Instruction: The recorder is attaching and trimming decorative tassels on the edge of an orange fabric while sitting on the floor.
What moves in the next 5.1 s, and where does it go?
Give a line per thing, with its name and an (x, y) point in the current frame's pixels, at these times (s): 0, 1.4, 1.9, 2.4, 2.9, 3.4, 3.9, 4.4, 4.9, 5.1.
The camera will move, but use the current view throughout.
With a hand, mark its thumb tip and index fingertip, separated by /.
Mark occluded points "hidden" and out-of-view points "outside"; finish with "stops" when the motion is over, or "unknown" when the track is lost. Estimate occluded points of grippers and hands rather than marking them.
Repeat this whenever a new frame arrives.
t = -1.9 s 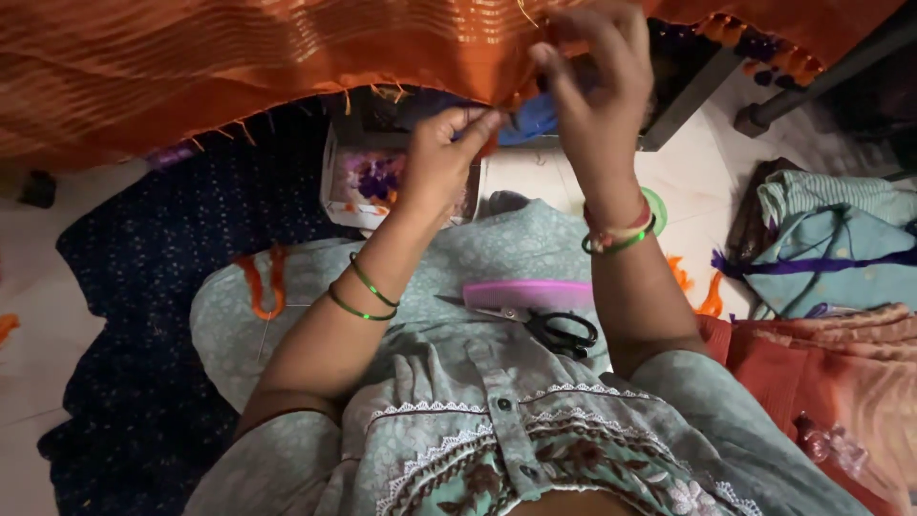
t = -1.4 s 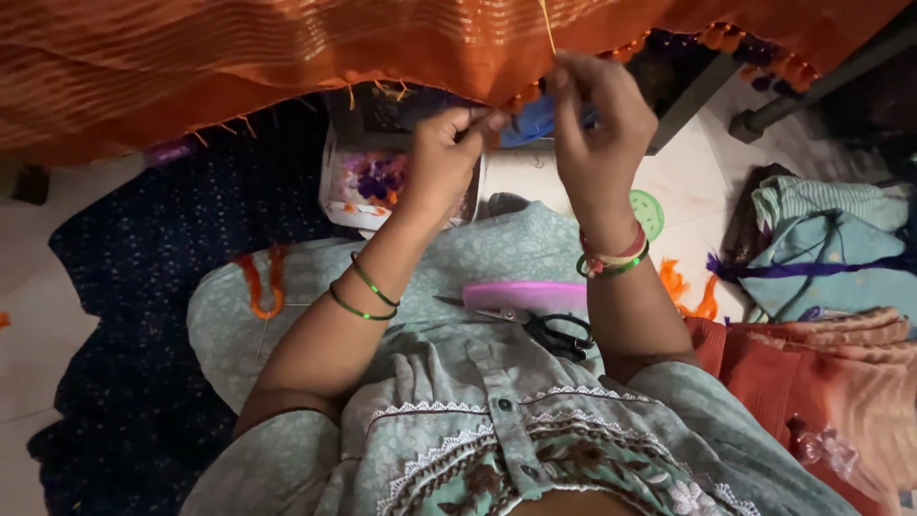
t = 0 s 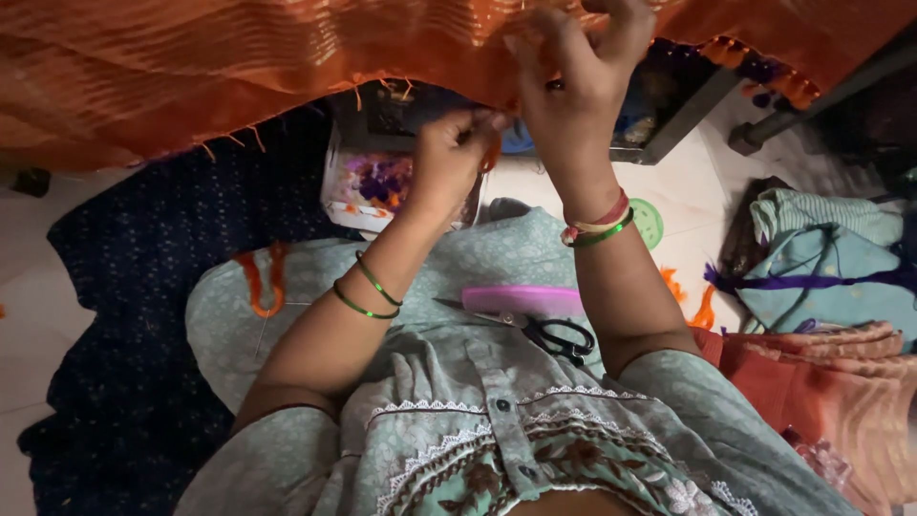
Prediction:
orange fabric with gold stripes: (415, 39) (419, 27) (427, 23) (412, 43) (394, 48) (397, 49) (401, 57) (385, 61) (372, 54) (392, 53)
orange thread tassel: (491, 149) (501, 137) (487, 138) (488, 148) (488, 158) (488, 149) (483, 163) (470, 150) (457, 139) (461, 161)
thin gold thread: hidden hidden hidden (466, 120) (471, 199) (467, 206) hidden hidden hidden hidden
left hand: (502, 119)/(510, 127) (494, 115)/(506, 118) (477, 112)/(493, 116) (487, 138)/(496, 138) (481, 120)/(494, 126) (485, 111)/(498, 120) (491, 131)/(499, 139) (473, 131)/(478, 122) (476, 125)/(472, 118) (469, 125)/(473, 120)
right hand: (520, 43)/(541, 13) (528, 190)/(526, 187) (751, 148)/(734, 139) (490, 190)/(469, 132) (488, 197)/(480, 134) (482, 190)/(497, 144) (535, 133)/(530, 131) (462, 114)/(468, 103) (472, 91)/(478, 83) (475, 129)/(482, 109)

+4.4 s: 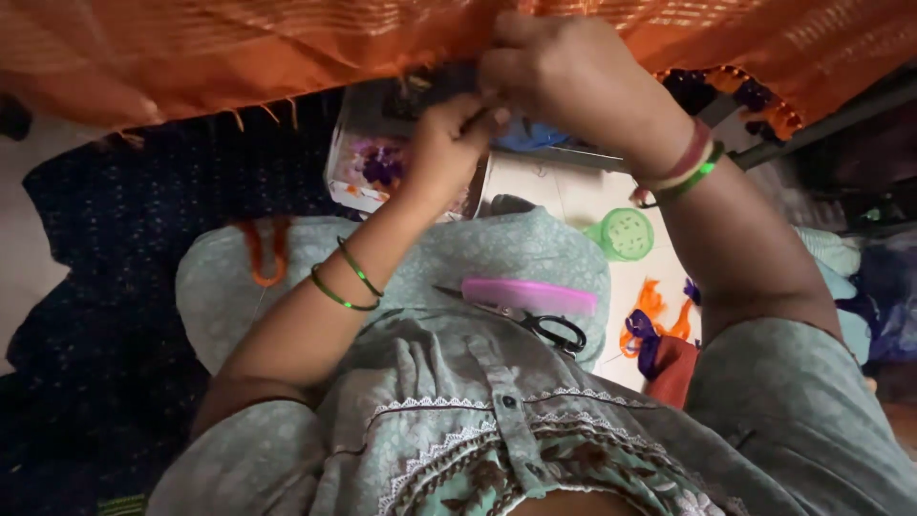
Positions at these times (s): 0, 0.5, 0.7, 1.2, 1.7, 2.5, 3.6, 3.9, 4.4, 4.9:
orange fabric with gold stripes: (423, 32) (412, 23) (430, 25) (447, 16) (459, 9) (462, 7) (457, 9) outside (477, 10) (468, 25)
orange thread tassel: (498, 134) (486, 121) (486, 145) (478, 143) (488, 146) hidden hidden (495, 119) (514, 132) (512, 133)
left hand: (502, 115)/(507, 107) (507, 109)/(503, 102) (498, 109)/(502, 104) (496, 111)/(501, 107) (507, 119)/(511, 115) (502, 112)/(499, 104) (497, 116)/(488, 109) (499, 112)/(505, 103) (516, 121)/(514, 111) (504, 93)/(493, 84)
right hand: (502, 94)/(510, 83) (518, 71)/(526, 63) (512, 111)/(522, 91) (542, 169)/(537, 146) (533, 129)/(534, 116) (505, 75)/(513, 65) (508, 87)/(512, 78) (524, 74)/(522, 52) (535, 115)/(535, 115) (536, 102)/(534, 112)

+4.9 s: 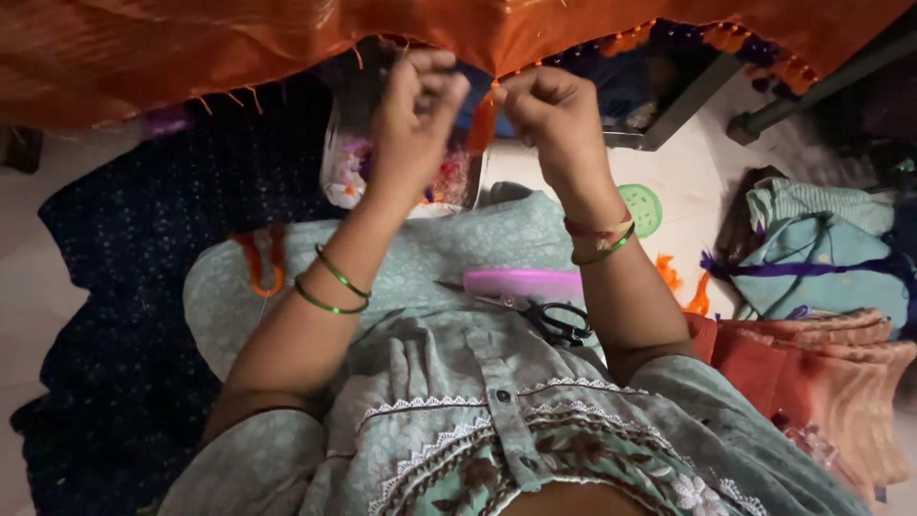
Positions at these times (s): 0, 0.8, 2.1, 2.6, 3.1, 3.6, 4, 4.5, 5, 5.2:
orange thread tassel: (481, 125) (486, 96) hidden (502, 96) (494, 122) (494, 110) (492, 122) (490, 128) (488, 135) (490, 123)
thin gold thread: hidden hidden (480, 184) (481, 193) (489, 147) (498, 98) (504, 102) (505, 113) stops
left hand: (465, 85)/(455, 77) (484, 104)/(474, 99) (489, 112)/(480, 108) (495, 135)/(489, 123) (485, 111)/(510, 79) (478, 93)/(470, 92) (482, 97)/(472, 100) (507, 124)/(504, 112) (484, 107)/(483, 107) (475, 113)/(470, 106)
right hand: (501, 91)/(501, 101) (493, 94)/(495, 99) (508, 108)/(499, 90) (529, 77)/(529, 69) (511, 116)/(512, 112) (533, 111)/(513, 97) (528, 109)/(522, 100) (530, 116)/(525, 103) (508, 113)/(494, 91) (495, 113)/(493, 89)

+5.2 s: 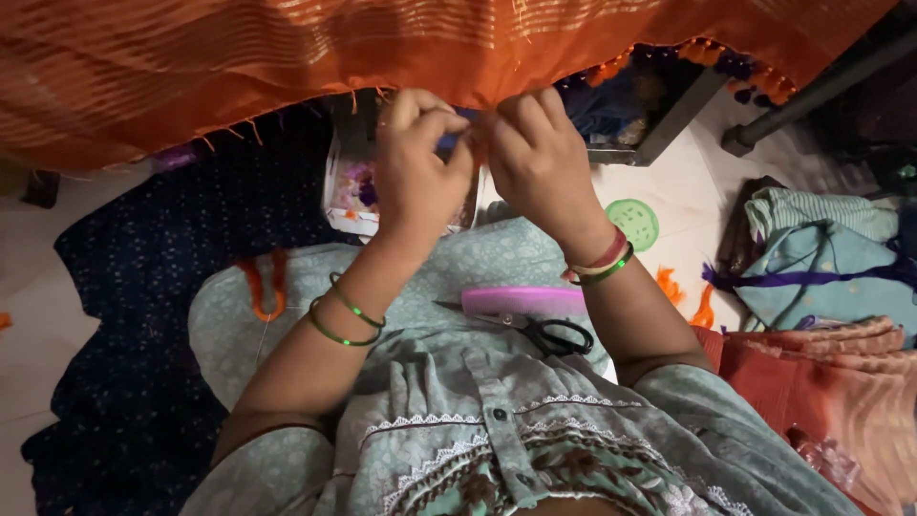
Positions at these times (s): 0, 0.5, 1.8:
orange fabric with gold stripes: (413, 43) (412, 41) (393, 35)
orange thread tassel: (480, 146) (465, 169) (461, 118)
thin gold thread: (499, 134) (504, 133) (466, 164)
left hand: (466, 138)/(460, 131) (492, 131)/(483, 126) (454, 138)/(451, 138)
right hand: (483, 137)/(480, 115) (501, 143)/(502, 123) (485, 210)/(481, 206)

